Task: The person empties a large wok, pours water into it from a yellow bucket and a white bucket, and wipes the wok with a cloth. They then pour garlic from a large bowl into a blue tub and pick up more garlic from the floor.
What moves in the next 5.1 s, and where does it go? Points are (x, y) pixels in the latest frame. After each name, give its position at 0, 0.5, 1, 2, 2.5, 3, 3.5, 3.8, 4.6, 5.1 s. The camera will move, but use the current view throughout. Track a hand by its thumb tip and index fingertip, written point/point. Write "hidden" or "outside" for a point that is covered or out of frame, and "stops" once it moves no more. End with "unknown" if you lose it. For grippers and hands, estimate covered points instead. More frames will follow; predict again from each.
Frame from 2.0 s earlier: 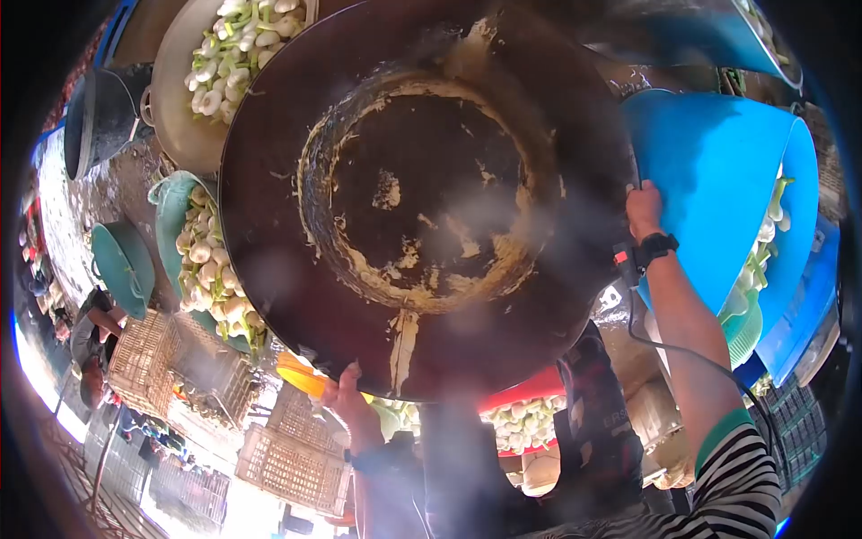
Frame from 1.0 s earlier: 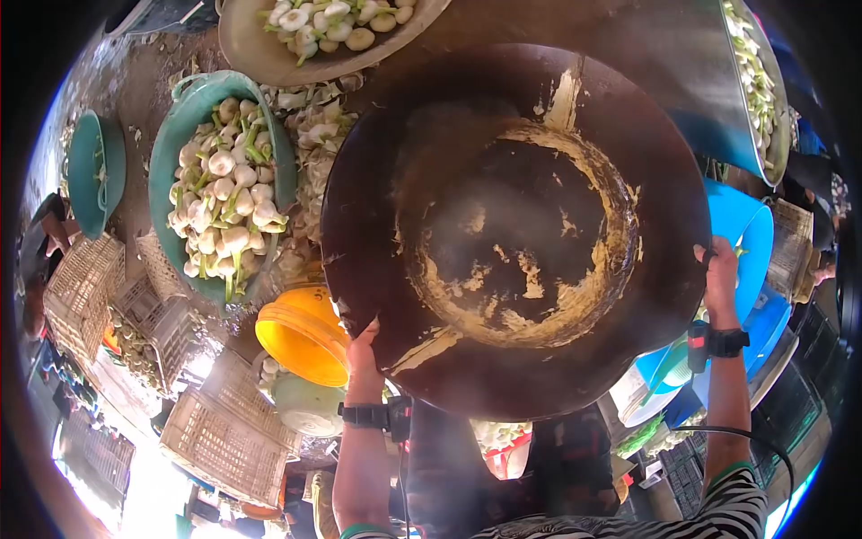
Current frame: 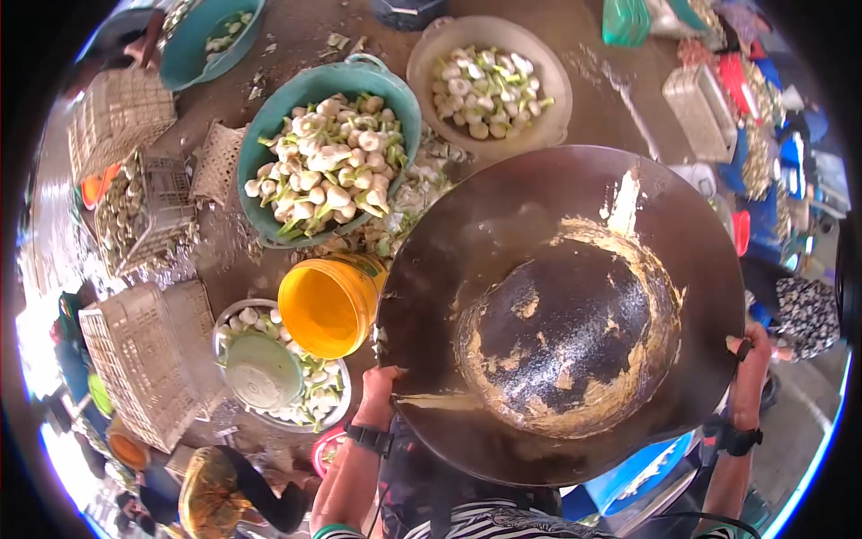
large dark wok: (562, 315) (514, 342) (479, 331) (562, 303) (527, 290) (513, 293) (514, 283) (510, 290) stops
white plastic bucket: (634, 477) (634, 477) (634, 477) (634, 477) (634, 477) (634, 477) (634, 477) (634, 477) (634, 477) (578, 516)
left hand: (399, 370)/(404, 365) (412, 383)/(424, 378) (419, 373)/(432, 369) (436, 331)/(439, 331) (421, 286)/(423, 282) (406, 292)/(401, 283) (410, 300)/(398, 290) (409, 324)/(406, 327) (482, 424)/(478, 417) (548, 496)/(547, 483)
right hand: (733, 342)/(736, 335) (633, 538)/outside outside (681, 315)/(682, 309) (592, 364)/(595, 360) (526, 385)/(532, 384) (527, 376)/(532, 371) (517, 427)/(517, 420) (459, 518)/(457, 515) (540, 519)/(537, 521)

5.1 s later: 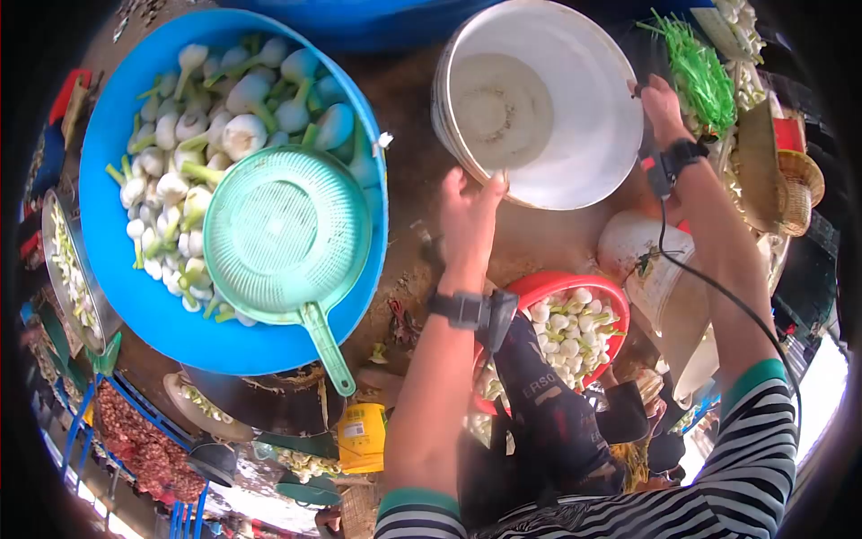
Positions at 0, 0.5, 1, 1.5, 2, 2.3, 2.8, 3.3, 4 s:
white plastic bucket: (536, 105) (532, 119) (525, 250) outside outside (317, 519) (311, 481) (308, 474) (312, 474)
left hand: (497, 182)/(465, 174) (476, 183)/(465, 169) (447, 341)/(437, 316) (366, 528)/(365, 510) (296, 508)/(312, 493) (296, 477)/(312, 465) (309, 437)/(322, 425) (308, 431)/(325, 421) (310, 431)/(327, 418)
right hand: (631, 85)/(642, 80) (618, 95)/(614, 95) (687, 227)/(681, 203) outside outside outside outside/(304, 531) (299, 535)/(296, 521) outside/(306, 525)

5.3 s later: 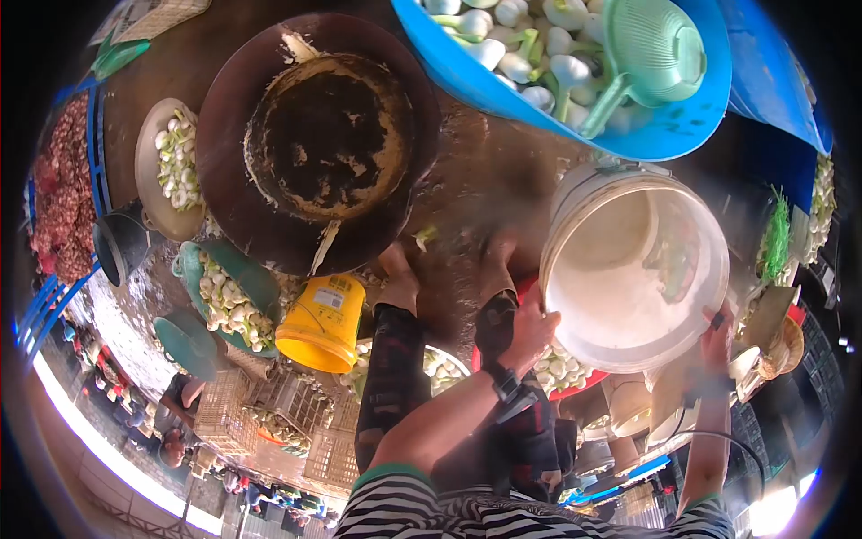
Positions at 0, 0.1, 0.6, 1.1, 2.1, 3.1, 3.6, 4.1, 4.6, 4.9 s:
large dark wok: (321, 141) (321, 141) (321, 141) (321, 141) (315, 150) (265, 255) (181, 244) (149, 271) (148, 358) (161, 385)
white plastic bucket: (633, 267) (645, 258) (642, 229) (615, 205) stops
left hand: (556, 309)/(555, 285) (573, 298)/(570, 276) (618, 266)/(602, 250) (351, 274)/(351, 270) (309, 262)/(313, 262) (197, 368)/(202, 353) (235, 413)/(236, 396) (220, 407)/(217, 391) (236, 461)/(233, 442) (256, 474)/(250, 451)
right hand: (710, 309)/(709, 285) (712, 298)/(711, 277) (702, 262)/(701, 255) (536, 273)/(535, 254) (331, 28)/(343, 17) (330, 73)/(338, 74) (84, 93)/(89, 85) unknown

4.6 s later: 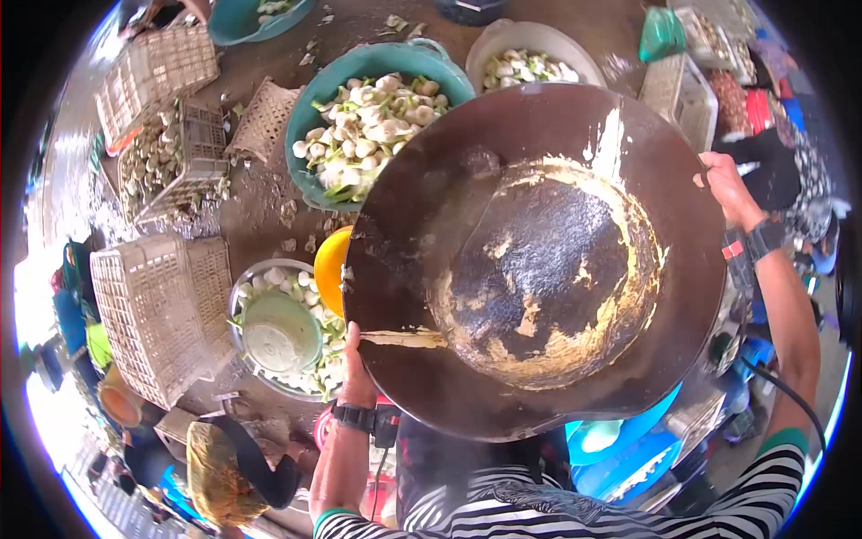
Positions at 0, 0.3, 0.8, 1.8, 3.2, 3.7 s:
large dark wok: (536, 261) (512, 287) (490, 311) (580, 281) (570, 281) (567, 335)
left hand: (355, 323)/(385, 313) (328, 344)/(358, 324) (345, 360)/(368, 350) (451, 386)/(463, 384) (449, 365)/(467, 362) (449, 378)/(451, 374)
right hand: (703, 180)/(691, 172) (713, 181)/(693, 146) (763, 237)/(716, 251) (734, 267)/(731, 257) (724, 253)/(727, 251) (644, 371)/(645, 367)

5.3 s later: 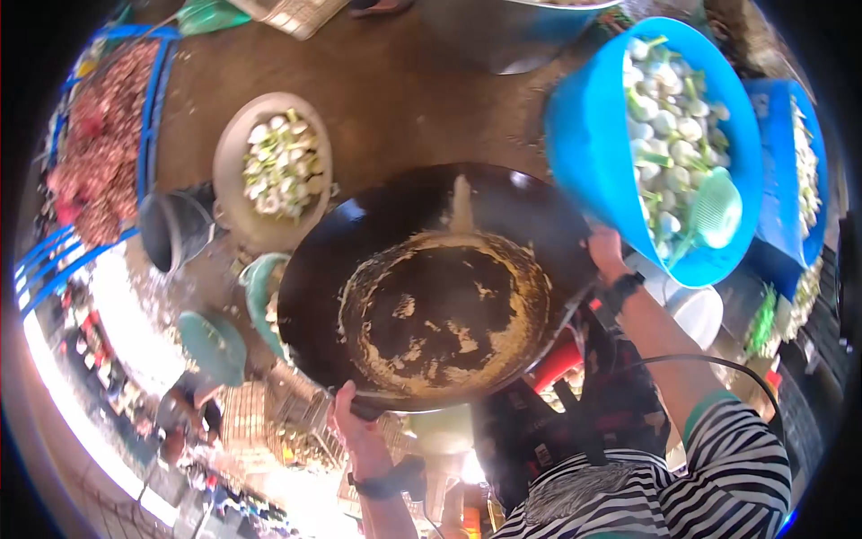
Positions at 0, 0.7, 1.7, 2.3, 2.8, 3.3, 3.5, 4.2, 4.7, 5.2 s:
large dark wok: (440, 290) (345, 345) (322, 337) (302, 312) stops
dark wet rag: hidden hidden (541, 301) (541, 301) (541, 301) (541, 301) (541, 301) (524, 286) (520, 272) (419, 184)
green and white garlic peel scrap: hidden hidden (507, 300) (507, 300) (462, 254) (426, 217) (355, 162) stops
left hand: (348, 387)/(351, 383) (283, 484)/(280, 469) (354, 449)/(363, 445) (439, 329)/(429, 314) (515, 310)/(525, 299) (458, 212)/(460, 208) (462, 214)/(458, 199) (511, 290)/(516, 291) (503, 272)/(507, 274) (407, 203)/(412, 202)
right hand: (582, 240)/(581, 243) (501, 296)/(497, 287) (350, 309)/(351, 297) (569, 232)/(565, 222) (536, 257)/(547, 250) (462, 208)/(476, 189) (509, 260)/(526, 249) (538, 285)/(541, 279) (532, 269)/(533, 263) (427, 190)/(425, 185)

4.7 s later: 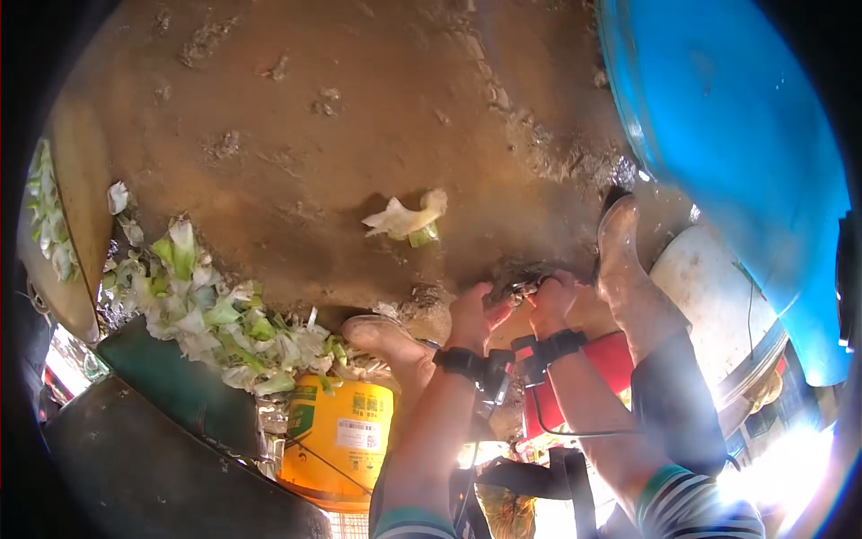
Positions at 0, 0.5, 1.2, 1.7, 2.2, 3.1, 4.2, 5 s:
dark wet rag: (521, 287) (243, 128) (572, 73) (224, 6) outside (221, 169) hidden (136, 274)
left hand: (484, 286)/(491, 287) (238, 181)/(250, 174) (344, 164)/(324, 149) (226, 83)/(231, 78) (351, 64)/(294, 52) (288, 192)/(220, 216) (290, 205)/(224, 224) (285, 307)/(252, 306)
right hand: (542, 277)/(543, 265) (275, 137)/(267, 124) (559, 97)/(582, 67) (241, 56)/(240, 23) outside (257, 162)/(236, 185) (178, 102)/(140, 128) (174, 272)/(167, 277)

